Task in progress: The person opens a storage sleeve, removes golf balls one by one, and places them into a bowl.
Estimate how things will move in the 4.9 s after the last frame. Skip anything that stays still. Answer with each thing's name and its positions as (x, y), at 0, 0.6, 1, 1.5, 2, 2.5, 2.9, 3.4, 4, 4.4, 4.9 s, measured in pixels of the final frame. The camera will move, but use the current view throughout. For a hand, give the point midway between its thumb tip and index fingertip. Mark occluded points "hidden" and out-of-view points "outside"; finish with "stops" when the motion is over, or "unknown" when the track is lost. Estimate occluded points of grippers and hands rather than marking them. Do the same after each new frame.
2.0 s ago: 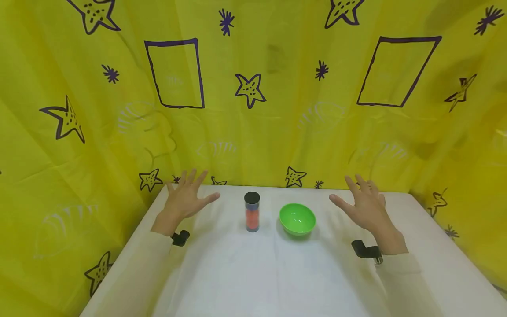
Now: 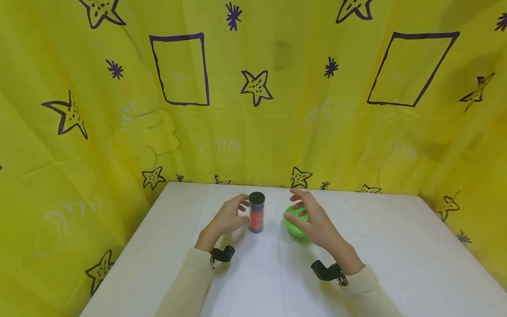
clear plastic sleeve: (257, 215) (257, 215) (262, 216) (268, 218) (271, 212) (271, 212) (271, 212) stops
black round cap: (257, 198) (257, 198) (266, 205) (279, 211) (289, 208) stops
blue golf ball: (257, 208) (257, 207) (264, 212) (272, 215) (278, 210) stops
orange golf ball: (257, 217) (257, 216) (261, 219) (265, 219) (267, 213) (269, 212) (269, 211) (270, 212) stops
orange golf ball: (257, 225) (257, 223) (258, 224) (259, 223) (257, 215) stops
left hand: (254, 209) (263, 218) (267, 222) (272, 221) stops
right hand: (291, 203) (287, 203) (283, 206) (279, 212) (287, 208) (294, 205) (294, 205) (294, 205) stops

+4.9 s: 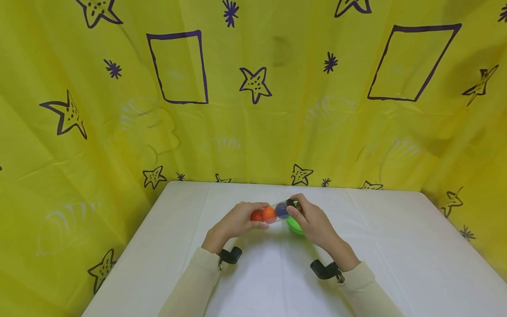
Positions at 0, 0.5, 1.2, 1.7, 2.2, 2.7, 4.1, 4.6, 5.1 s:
clear plastic sleeve: (270, 214) (270, 215) (268, 218) (267, 217) (266, 217) (264, 218) (261, 207) (259, 205) (257, 204)
black round cap: (291, 207) (291, 208) (289, 210) (289, 209) (287, 209) (288, 208) (291, 214) (286, 217) (279, 223)
blue golf ball: (281, 210) (282, 212) (280, 214) (280, 214) (278, 213) (278, 213) (272, 205) (270, 201) (268, 200)
orange golf ball: (269, 214) (269, 215) (266, 219) (266, 218) (264, 218) (263, 219) (258, 208) (257, 206) (255, 204)
orange golf ball: (257, 216) (256, 217) (255, 220) (254, 220) (252, 220) (251, 222) (247, 210) (246, 208) (244, 208)
left hand: (274, 218) (274, 221) (272, 223) (271, 224) (269, 223) (269, 224) (262, 213) (260, 210) (259, 208)
right hand: (292, 206) (292, 208) (290, 210) (290, 210) (289, 210) (290, 209) (294, 216) (290, 219) (283, 225)

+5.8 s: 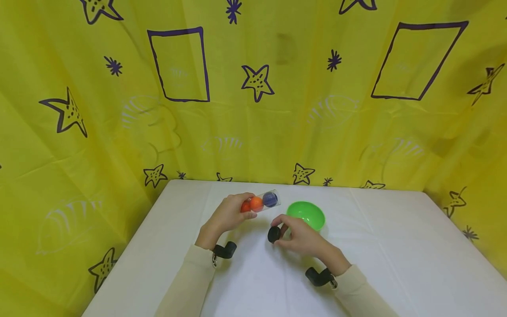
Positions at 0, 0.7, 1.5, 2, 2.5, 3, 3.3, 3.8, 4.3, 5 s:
clear plastic sleeve: (259, 203) (260, 204) (260, 203) (261, 203) (264, 202) (267, 203) stops
black round cap: (274, 234) (271, 243) (269, 248) stops
blue golf ball: (269, 199) (271, 200) (270, 200) (273, 201) (277, 200) (280, 203) (280, 205) (282, 206) (282, 207) (292, 208)
orange golf ball: (256, 204) (257, 204) (257, 203) (258, 204) (262, 202) (263, 203) (265, 203) (266, 203) (267, 204) (275, 205)
orange golf ball: (246, 207) (245, 207) (246, 207) (246, 206) (249, 205) (251, 204) (252, 204) (254, 203) (254, 203) (260, 203)
right hand: (277, 236) (274, 245) (277, 247) (279, 235) (290, 219) (295, 211) stops

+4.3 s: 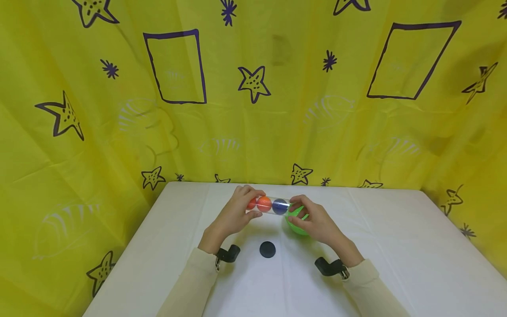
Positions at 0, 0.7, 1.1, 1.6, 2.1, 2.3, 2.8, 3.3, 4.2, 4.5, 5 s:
blue golf ball: (280, 207) (289, 208) (291, 208) (291, 209) (295, 207) (299, 206) (308, 205) (310, 208) (304, 222) stops
orange golf ball: (265, 204) (273, 205) stops
right hand: (292, 212) (292, 210) (293, 210) (293, 211) (299, 209) (302, 208) (311, 208) (314, 209) (317, 212) (317, 211) (317, 207)

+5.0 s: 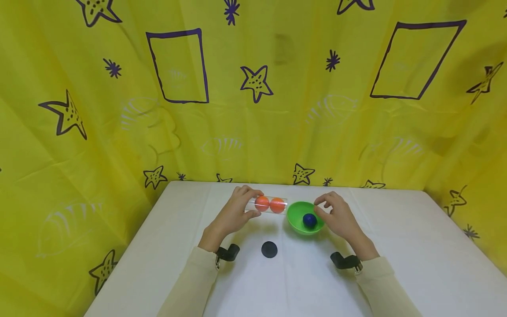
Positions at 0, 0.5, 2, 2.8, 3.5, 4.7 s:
orange golf ball: (277, 205) (279, 205) (294, 208) (295, 209) (307, 203) (315, 210)
orange golf ball: (262, 203) (264, 204) (278, 205) stops
right hand: (319, 207) (302, 207) (296, 212) (297, 212) (309, 206) (317, 212)

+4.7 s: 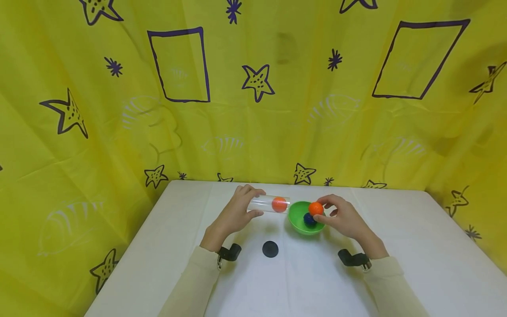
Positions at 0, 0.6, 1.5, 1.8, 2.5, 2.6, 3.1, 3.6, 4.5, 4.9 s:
orange golf ball: (316, 210) (307, 214) (304, 216) (303, 216) (300, 223) stops
orange golf ball: (279, 204) (280, 205) (280, 205) (281, 205) (281, 205) (281, 205) (285, 207) (293, 209) (305, 208) (309, 207)
right hand: (318, 212) (310, 217) (306, 218) (306, 218) (310, 213) (310, 212) (303, 211) (300, 211) (306, 210) (309, 209)

